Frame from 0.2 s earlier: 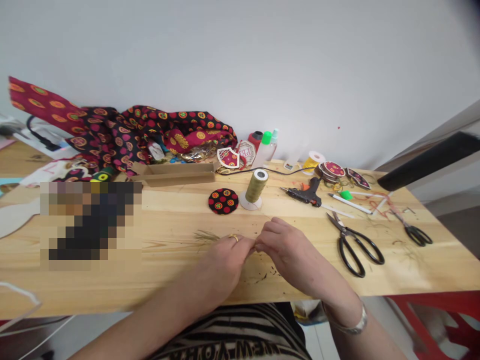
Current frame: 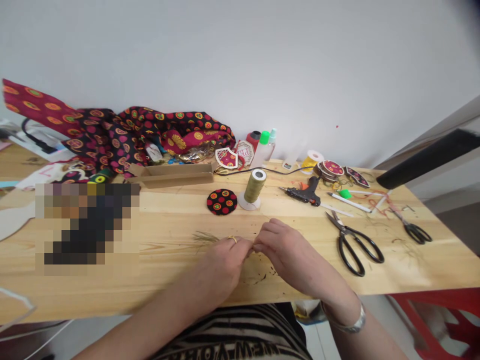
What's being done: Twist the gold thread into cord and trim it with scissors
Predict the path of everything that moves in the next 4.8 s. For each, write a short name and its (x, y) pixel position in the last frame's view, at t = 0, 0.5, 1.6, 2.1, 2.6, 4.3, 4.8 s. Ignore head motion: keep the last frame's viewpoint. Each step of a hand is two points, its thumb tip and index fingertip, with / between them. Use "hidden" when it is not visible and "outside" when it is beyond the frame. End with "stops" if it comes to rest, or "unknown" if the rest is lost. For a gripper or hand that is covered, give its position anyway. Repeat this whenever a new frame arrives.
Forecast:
bundle of gold thread strands: (244, 246) (242, 239) (239, 234) (240, 231) stops
large black-handled scissors: (352, 241) (352, 241) (349, 240) (328, 284) (287, 273) (310, 237) (310, 237)
left hand: (240, 253)/(253, 260) (244, 241)/(244, 261) (241, 236)/(244, 238) stops
right hand: (259, 243)/(256, 255) (305, 226)/(299, 221) (352, 250)/(356, 242) (311, 297)/(300, 269) (285, 273)/(267, 286) unknown

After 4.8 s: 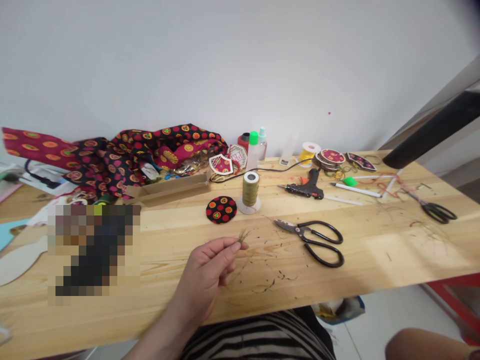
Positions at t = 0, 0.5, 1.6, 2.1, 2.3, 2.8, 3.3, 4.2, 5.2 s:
bundle of gold thread strands: (241, 239) (239, 238) (233, 237) (234, 237) (231, 238) (234, 236) (254, 251) (245, 248) (238, 237)
large black-handled scissors: (313, 238) (313, 238) (339, 235) (345, 232) stops
left hand: (241, 244)/(245, 247) (237, 243)/(243, 244) (232, 240)/(237, 241) (231, 244)/(237, 244) (230, 243)/(234, 242) (234, 242)/(241, 242) (255, 254)/(263, 254) (244, 251)/(250, 263) (240, 240)/(247, 242)

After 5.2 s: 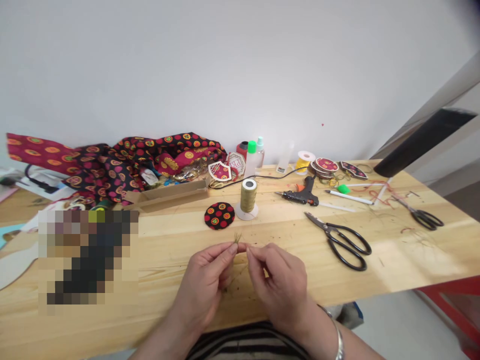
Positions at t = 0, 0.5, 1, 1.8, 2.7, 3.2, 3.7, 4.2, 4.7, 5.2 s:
bundle of gold thread strands: (236, 242) (237, 243) (238, 244) (239, 245) (246, 252) (245, 257) (246, 252) (251, 254) (236, 254) (228, 248)
left hand: (239, 245)/(245, 248) (237, 245)/(246, 246) (239, 247)/(248, 247) (240, 248)/(247, 247) (249, 257)/(255, 259) (249, 260)/(250, 282) (248, 254)/(254, 264) (257, 261)/(262, 258) (240, 253)/(244, 259) (231, 243)/(235, 245)
right hand: (252, 257)/(247, 262) (244, 263)/(243, 275) (246, 262)/(242, 272) (245, 263)/(242, 269) (244, 258)/(242, 261) (246, 255)/(243, 262) (248, 247)/(256, 257) (250, 249)/(259, 259) (253, 238)/(241, 222) (233, 254)/(224, 259)

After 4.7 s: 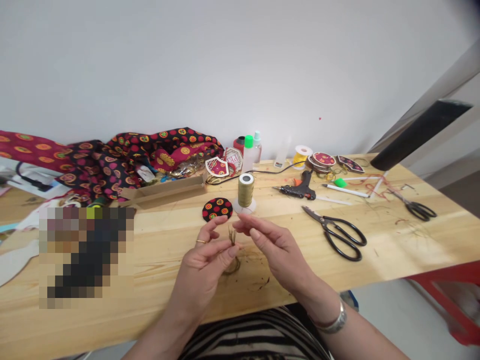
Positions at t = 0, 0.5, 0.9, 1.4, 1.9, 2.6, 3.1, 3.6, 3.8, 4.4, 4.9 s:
bundle of gold thread strands: (233, 247) (225, 242) (225, 236) (229, 232) (237, 242) (232, 240) (220, 236) (218, 236) (224, 238) (240, 257) (247, 251)
left hand: (237, 246)/(241, 252) (228, 237)/(232, 239) (213, 230)/(212, 228) (201, 234)/(202, 231) (240, 250)/(240, 219) (229, 247)/(241, 238) (221, 244)/(228, 240) (219, 236)/(226, 236) (225, 240)/(230, 239) (244, 255)/(254, 257) (244, 252)/(251, 254)
right hand: (250, 231)/(238, 216) (230, 248)/(221, 253) (248, 236)/(247, 245) (259, 224)/(258, 234) (248, 233)/(243, 246) (245, 234)/(242, 246) (240, 152)/(236, 163) unknown

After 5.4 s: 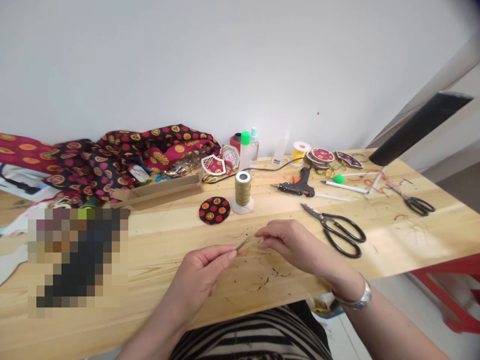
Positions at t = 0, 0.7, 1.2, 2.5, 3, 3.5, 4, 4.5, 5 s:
bundle of gold thread strands: (239, 247) (223, 243) (221, 242) hidden hidden (230, 246) (228, 245) (209, 234) (220, 239)
large black-handled scissors: (334, 227) (334, 227) (341, 251) (278, 272) (279, 271) (279, 270) (279, 270) (282, 312) (335, 234)
left hand: (238, 250)/(240, 251) (222, 242)/(226, 243) (218, 244)/(222, 244) unknown
right hand: (264, 239)/(254, 240) (348, 234)/(342, 227) (323, 252)/(332, 257) (272, 262)/(266, 293) (273, 265)/(271, 292) (272, 269)/(278, 295) (272, 268)/(278, 288) (277, 346)/(294, 315) (331, 236)/(338, 241)

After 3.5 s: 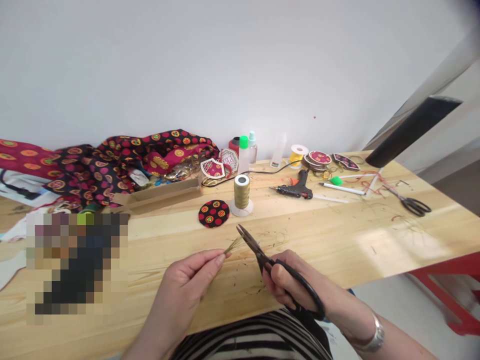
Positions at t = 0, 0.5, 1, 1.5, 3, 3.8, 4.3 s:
bundle of gold thread strands: (229, 249) (227, 248) (209, 237) (219, 242) (229, 229) (233, 233) (234, 234)
large black-handled scissors: (277, 272) (278, 272) (281, 314) (333, 235) stops
left hand: (227, 257)/(228, 253) (224, 257)/(226, 255) (207, 240)/(210, 237) (215, 245)/(220, 242) (228, 238)/(228, 232) (230, 240)/(234, 238) (232, 240)/(235, 238)
right hand: (271, 271)/(277, 298) (271, 270)/(278, 290) (276, 348)/(293, 317) (330, 238)/(337, 243) (242, 237)/(245, 248) (236, 237)/(238, 245) (234, 239)/(230, 248)

